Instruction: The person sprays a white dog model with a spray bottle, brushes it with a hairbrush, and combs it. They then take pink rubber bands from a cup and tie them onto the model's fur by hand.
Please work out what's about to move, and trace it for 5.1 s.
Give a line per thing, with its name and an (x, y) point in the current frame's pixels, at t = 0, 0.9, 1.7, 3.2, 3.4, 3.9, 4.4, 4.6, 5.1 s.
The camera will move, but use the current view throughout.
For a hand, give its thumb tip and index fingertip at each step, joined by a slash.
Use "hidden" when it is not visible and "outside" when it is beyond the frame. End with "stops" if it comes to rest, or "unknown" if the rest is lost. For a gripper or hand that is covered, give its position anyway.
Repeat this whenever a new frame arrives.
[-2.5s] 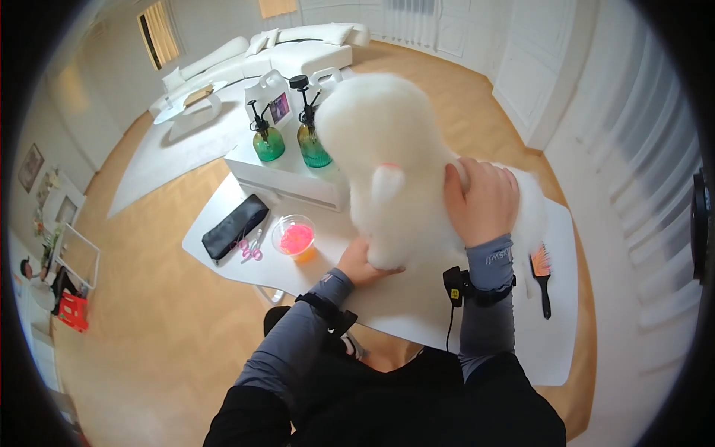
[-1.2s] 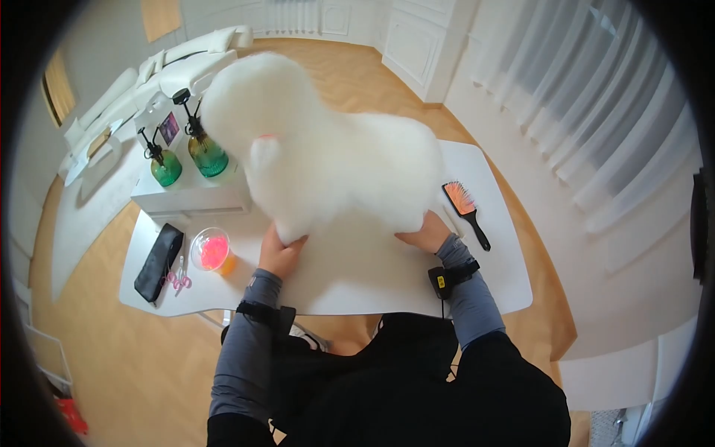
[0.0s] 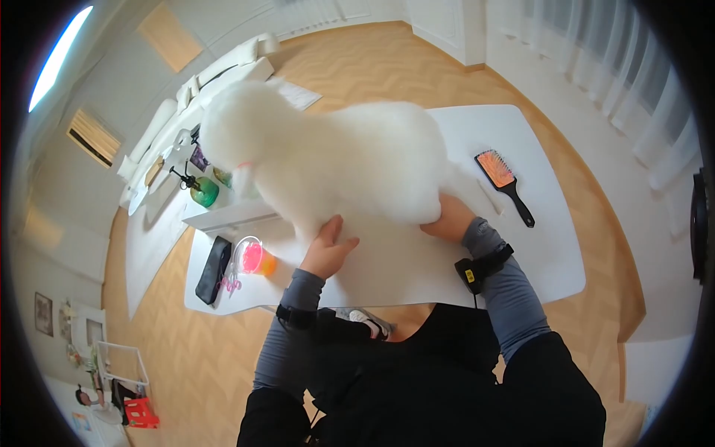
white fluffy dog model: (330, 162) (332, 162) (336, 177) (330, 166) (331, 167) (342, 174) (339, 172) (340, 173) (333, 170)
pink rubber band: hidden hidden hidden hidden hidden hidden (275, 212) (271, 208) (261, 197)
left hand: (352, 234)/(338, 216) (421, 272)/(414, 251) (286, 260)/(283, 254) (240, 242)/(238, 240) (266, 237)/(264, 232) (287, 210)/(286, 208) (275, 223)/(276, 219) (280, 223)/(281, 220) (289, 202)/(292, 200)
right hand: (421, 220)/(420, 205) (418, 222)/(417, 210) (414, 237)/(414, 211) (412, 237)/(409, 213) (414, 243)/(410, 216) (409, 273)/(412, 244) (433, 261)/(441, 230) (454, 212)/(460, 173) (420, 219)/(420, 201)

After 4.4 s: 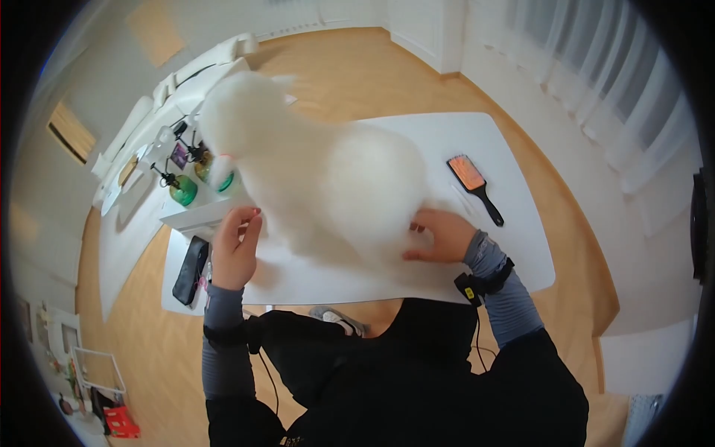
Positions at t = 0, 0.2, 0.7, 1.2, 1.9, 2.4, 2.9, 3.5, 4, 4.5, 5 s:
white fluffy dog model: (318, 173) (320, 174) (313, 171) (306, 177) (309, 160) stops
pink rubber band: (258, 210) (254, 206) (245, 196) (238, 187) (369, 234) (393, 237) (437, 220) (428, 220) (398, 229) (388, 239) (368, 274)
left hand: (258, 221)/(258, 217) (262, 221)/(262, 218) (270, 201)/(273, 199) (245, 191)/(242, 190) (361, 245)/(362, 242) (343, 231)/(343, 240) (358, 238)/(376, 200) (335, 209)/(336, 202) (351, 220)/(364, 193) (364, 233)/(363, 229) (370, 278)/(368, 263)
right hand: (408, 258)/(415, 229) (428, 212)/(434, 176) (395, 219)/(395, 202) (380, 240)/(375, 208) (371, 253)/(362, 231) (421, 243)/(419, 247) (421, 221)/(424, 223) (408, 221)/(408, 222) (394, 231)/(391, 231) (396, 236)/(395, 238) (376, 277)/(375, 274)

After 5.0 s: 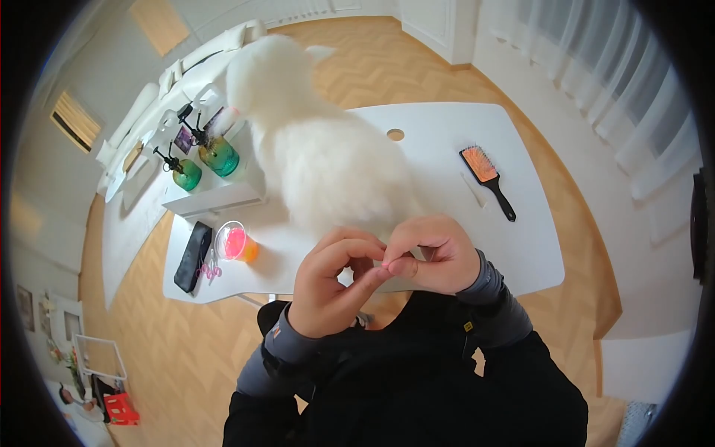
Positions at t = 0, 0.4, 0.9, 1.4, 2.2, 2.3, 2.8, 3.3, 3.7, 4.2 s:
pink rubber band: (384, 266) (371, 225) (364, 178) (357, 178) (363, 183) (367, 182) (414, 84) stops
left hand: (382, 269)/(381, 254) (345, 238)/(345, 241) (330, 191)/(328, 192) (337, 186)/(332, 180) (335, 207)/(326, 191) (343, 204)/(334, 184) (379, 202)/(379, 187) (320, 232)/(302, 210) (376, 212)/(379, 197) (276, 210)/(252, 198)
right hand: (389, 269)/(388, 265) (404, 224)/(404, 227) (401, 170)/(402, 171) (382, 178)/(386, 175) (370, 194)/(369, 185) (377, 191)/(375, 185) (415, 192)/(418, 173) (401, 214)/(412, 148) (378, 217)/(398, 149) (395, 194)/(388, 174)

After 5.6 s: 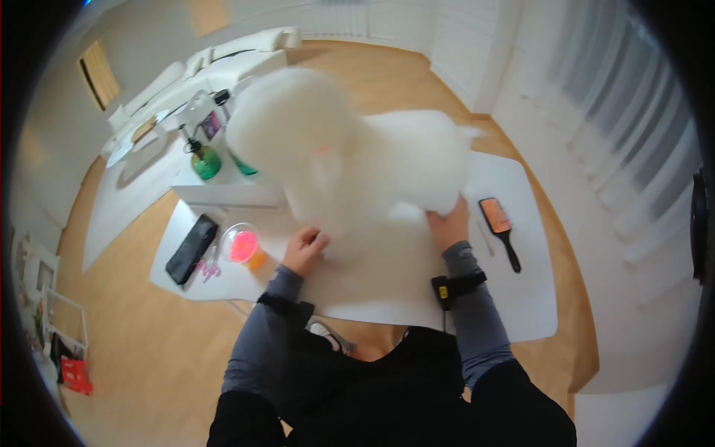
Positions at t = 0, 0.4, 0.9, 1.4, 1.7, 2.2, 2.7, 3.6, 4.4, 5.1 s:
white fluffy dog model: (352, 162) (351, 164) (346, 167) (346, 165) (346, 169) (351, 183) (350, 177) (338, 171) (385, 169) (384, 172)
left hand: (325, 236)/(323, 239) (324, 237)/(323, 248) (329, 236)/(329, 240) (315, 226)/(321, 225) (317, 231)/(300, 205) (322, 234)/(324, 220) (316, 238)/(317, 223) (335, 251)/(333, 235) (365, 259)/(358, 234) (366, 262)/(358, 232)
right hand: (427, 211)/(448, 189) (429, 212)/(462, 189) (363, 245)/(373, 220) (343, 245)/(368, 210) (358, 252)/(372, 219) (371, 262)/(382, 235) (380, 247)/(389, 208) (370, 229)/(365, 204) (400, 225)/(399, 204) (408, 238)/(401, 217)

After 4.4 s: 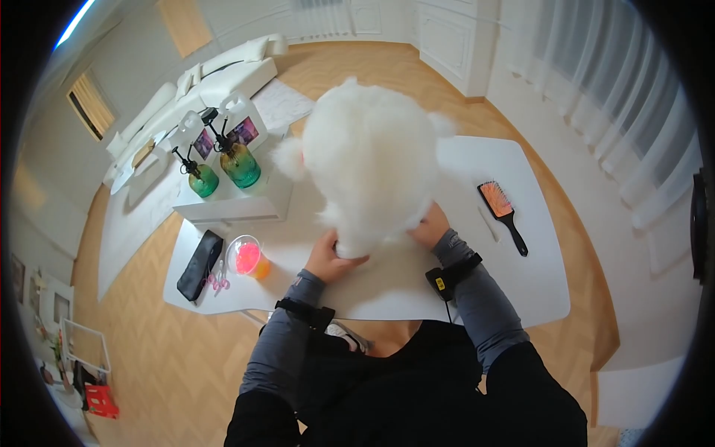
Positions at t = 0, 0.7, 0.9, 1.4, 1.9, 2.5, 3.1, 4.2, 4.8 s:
white fluffy dog model: (371, 168) (369, 171) (371, 174) (367, 182) stops
pink rubber band: hidden hidden hidden hidden hidden (234, 244) (279, 136) (381, 132) (401, 120)
left hand: (365, 258)/(356, 234) (366, 261)/(356, 231) (358, 264)/(344, 234) (248, 250)/(248, 245) (239, 249)/(238, 245) (230, 246)/(229, 243) (273, 151)/(265, 138) (340, 157)/(351, 84) (344, 174)/(339, 123)
right hand: (397, 220)/(394, 200) (406, 233)/(397, 212) (406, 235)/(397, 218) (428, 226)/(406, 186) (431, 219)/(416, 182) (451, 192)/(442, 155) (394, 160)/(398, 145) (443, 143)/(442, 138) (404, 131)/(408, 128)

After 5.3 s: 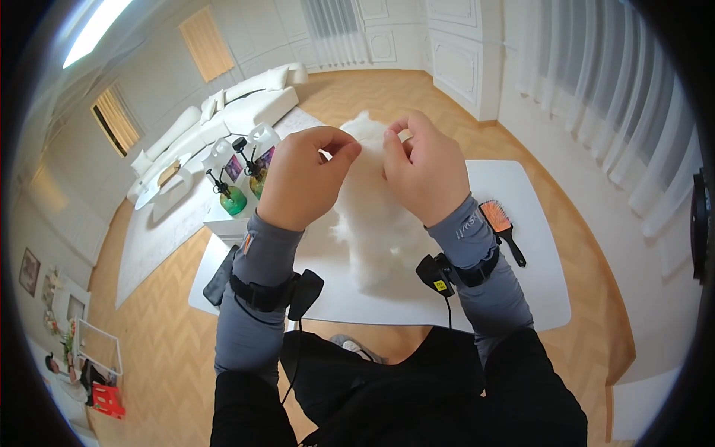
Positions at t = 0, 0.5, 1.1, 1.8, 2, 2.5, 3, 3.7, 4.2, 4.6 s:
white fluffy dog model: (369, 201) (369, 201) (369, 201) (369, 201) (369, 201) (369, 201) (369, 201) (369, 201) (379, 191) (378, 191)
pink rubber band: (378, 136) (358, 139) (365, 142) (363, 146) (360, 144) (364, 148) (360, 138) (363, 154) stops
left hand: (355, 152)/(347, 149) (323, 142)/(323, 147) (335, 147)/(324, 151) (338, 142)/(330, 145) (337, 139)/(331, 138) (353, 145)/(348, 140) (342, 126)/(342, 121) (302, 141)/(302, 139) (356, 254)/(353, 241) (381, 271)/(372, 266)
right hand: (391, 138)/(396, 137) (395, 132)/(398, 136) (397, 136)/(396, 143) (392, 136)/(398, 140) (385, 141)/(389, 142) (391, 142)/(384, 125) (364, 147)/(363, 141) (415, 203)/(436, 165) (400, 248)/(421, 207) (410, 233)/(419, 206)

